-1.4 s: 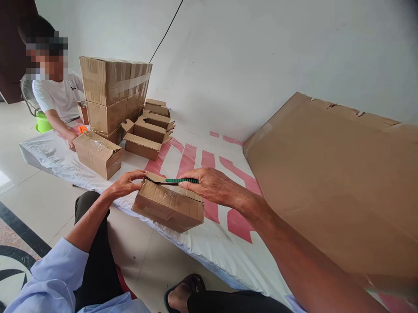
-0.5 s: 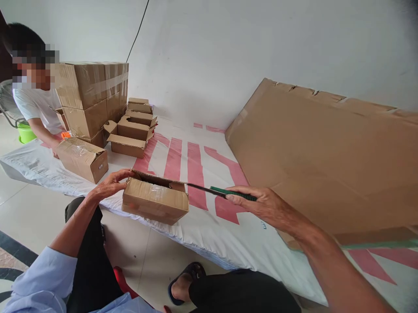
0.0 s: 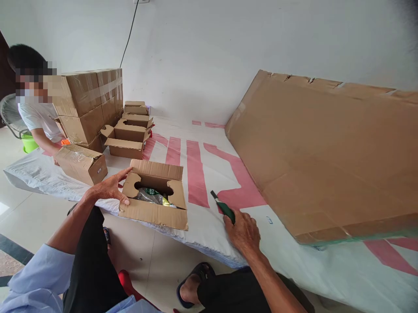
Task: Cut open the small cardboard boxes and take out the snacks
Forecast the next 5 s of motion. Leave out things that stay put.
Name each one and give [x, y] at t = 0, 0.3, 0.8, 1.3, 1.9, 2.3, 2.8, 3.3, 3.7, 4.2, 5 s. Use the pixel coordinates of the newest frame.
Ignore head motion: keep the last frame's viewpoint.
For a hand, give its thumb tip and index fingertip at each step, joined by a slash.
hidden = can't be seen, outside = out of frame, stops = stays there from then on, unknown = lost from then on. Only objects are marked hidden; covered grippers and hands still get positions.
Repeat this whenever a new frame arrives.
small cardboard box: [154, 196] [157, 197] [170, 204] [172, 200] [169, 198] [162, 200] [163, 202] [171, 216] stops
green utility knife: [225, 210] [231, 216] stops
green and clear bag of beans: [153, 197] [153, 197] [153, 197] [153, 197] [153, 197] [153, 201] [152, 200] [174, 190] [172, 168] [155, 162] [146, 147]
left hand: [130, 203]/[134, 166] [131, 204]/[136, 168] [153, 205]/[146, 182] [137, 183]/[143, 169] [129, 193]/[138, 180] [142, 199]/[141, 183] [145, 202]/[142, 185] [171, 205]/[164, 167] [170, 184]/[161, 166] [156, 177]/[156, 162] [146, 164]/[141, 155]
right hand: [227, 215]/[228, 211] [209, 202]/[211, 195] [180, 191]/[181, 176] [205, 192]/[199, 182] [177, 199]/[181, 204] [178, 198]/[179, 207] [178, 189]/[180, 194] [186, 168]/[189, 164] [188, 127]/[194, 127] [163, 179]/[158, 174] [151, 160]/[148, 160]

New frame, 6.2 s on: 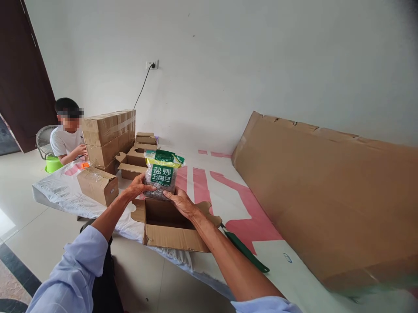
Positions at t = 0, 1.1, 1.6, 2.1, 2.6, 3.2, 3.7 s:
small cardboard box: [174, 226] [171, 221] [171, 224] [171, 224] [171, 224] [175, 222] [143, 184]
green and clear bag of beans: [162, 173] [200, 169] [207, 174] hidden hidden [158, 177] [137, 163]
small open cardboard box: [132, 165] [132, 165] [132, 165] [137, 160] [141, 156] stops
left hand: [158, 190]/[156, 178] [151, 225]/[151, 224] [146, 183]/[144, 182] unknown
right hand: [163, 191]/[160, 184] [200, 184]/[204, 183] [208, 189]/[210, 189] unknown

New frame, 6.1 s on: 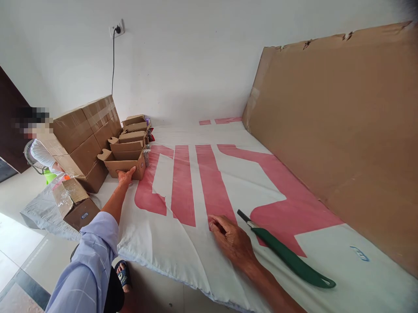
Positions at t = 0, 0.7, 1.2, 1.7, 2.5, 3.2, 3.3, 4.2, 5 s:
small cardboard box: [124, 163] [121, 166] [119, 170] stops
green utility knife: [286, 254] [286, 254] [286, 254] [286, 254] [286, 254] [267, 239] [268, 241] [220, 234] [167, 226]
small cardboard box: [75, 204] [75, 204] [75, 204] [76, 210] [123, 225] [151, 238] [150, 239] [165, 242] [169, 246]
right hand: [212, 224]/[206, 221] [209, 225]/[204, 221] [210, 229]/[207, 227] [210, 227]/[205, 225] [212, 230]/[208, 227] [265, 241]/[272, 238] [264, 246]/[270, 242] [224, 235]/[225, 235] [171, 231]/[176, 224]

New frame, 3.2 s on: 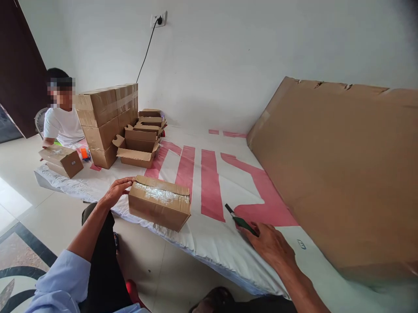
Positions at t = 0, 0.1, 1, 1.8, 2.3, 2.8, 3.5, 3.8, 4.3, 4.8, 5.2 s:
green utility knife: [244, 223] [244, 225] [217, 201] [177, 188] [173, 193] [170, 190] [188, 190] [185, 188] [186, 189] [253, 190] [244, 222]
small cardboard box: [160, 203] [160, 203] [171, 207] [173, 209] [175, 212] [175, 211] [175, 209] [177, 208] [178, 208] [181, 207] [183, 206]
left hand: [133, 182]/[137, 183] [134, 184]/[138, 184] [137, 189]/[138, 184] [146, 190]/[149, 187] [151, 197]/[155, 192] [150, 199]/[157, 190] [151, 197]/[161, 191] [153, 198]/[162, 191] [155, 203]/[162, 192] [157, 206]/[164, 187] [157, 217]/[160, 177]
right hand: [242, 225]/[247, 225] [240, 228]/[245, 227] [222, 202]/[219, 207] [185, 193]/[185, 193] [184, 196]/[182, 197] [186, 194]/[181, 195] [200, 194]/[197, 198] [194, 190]/[189, 196] [192, 191]/[186, 193] [254, 195]/[247, 194] [245, 229]/[243, 223]

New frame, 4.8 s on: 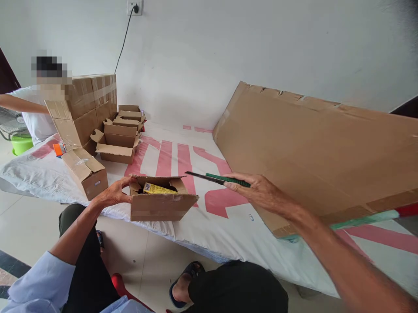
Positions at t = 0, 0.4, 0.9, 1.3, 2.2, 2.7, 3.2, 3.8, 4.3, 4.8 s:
green utility knife: [221, 179] [212, 207] [222, 218] stops
small cardboard box: [162, 200] [163, 199] [154, 204] [153, 209] [154, 205] [154, 207] stops
yellow snack box: [159, 190] [159, 190] [159, 190] [159, 190] [157, 199] [152, 198] [149, 179] [160, 198] [145, 177] [150, 172]
left hand: [140, 202]/[146, 183] [140, 213]/[141, 173] [131, 210]/[136, 179] [127, 209]/[133, 180] [138, 205]/[139, 182] [141, 217]/[139, 177] [145, 189]/[138, 160] [144, 174]/[148, 172] [138, 181]/[134, 172] [141, 178]/[135, 170]
right hand: [219, 183]/[214, 182] [213, 213]/[211, 208] [169, 197]/[175, 182] [165, 195]/[168, 181] [170, 192]/[169, 190] [168, 198]/[168, 197] [173, 180]/[172, 178] [159, 162]/[158, 154] [176, 173]/[174, 179] [157, 182]/[153, 176]

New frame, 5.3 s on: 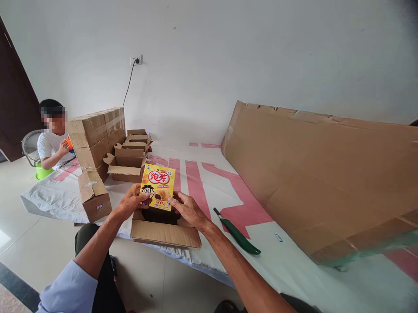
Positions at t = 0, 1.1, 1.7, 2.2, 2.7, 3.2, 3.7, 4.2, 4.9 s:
small cardboard box: [166, 225] [166, 225] [166, 225] [167, 222] [168, 223] [168, 223] [168, 223] [169, 224] [126, 199]
yellow snack box: [157, 187] [159, 187] [160, 187] [205, 171] [206, 182] [195, 182] [192, 181] [182, 178] hidden
small cardboard box: [95, 195] [95, 195] [95, 195] [95, 195] [93, 199] [85, 201] [73, 203] stops
left hand: [153, 193]/[147, 188] [154, 200]/[152, 190] [154, 201]/[153, 189] [167, 238]/[167, 220] [117, 194]/[110, 188] [109, 188]/[99, 189] [101, 192]/[97, 191] [167, 236]/[163, 224] [117, 208]/[118, 211]
right hand: [166, 198]/[163, 194] [168, 196]/[166, 192] [168, 203]/[166, 196] [203, 187]/[207, 186] [203, 196]/[209, 194] [197, 196]/[203, 191] [197, 194]/[202, 189] [188, 190]/[194, 186] unknown

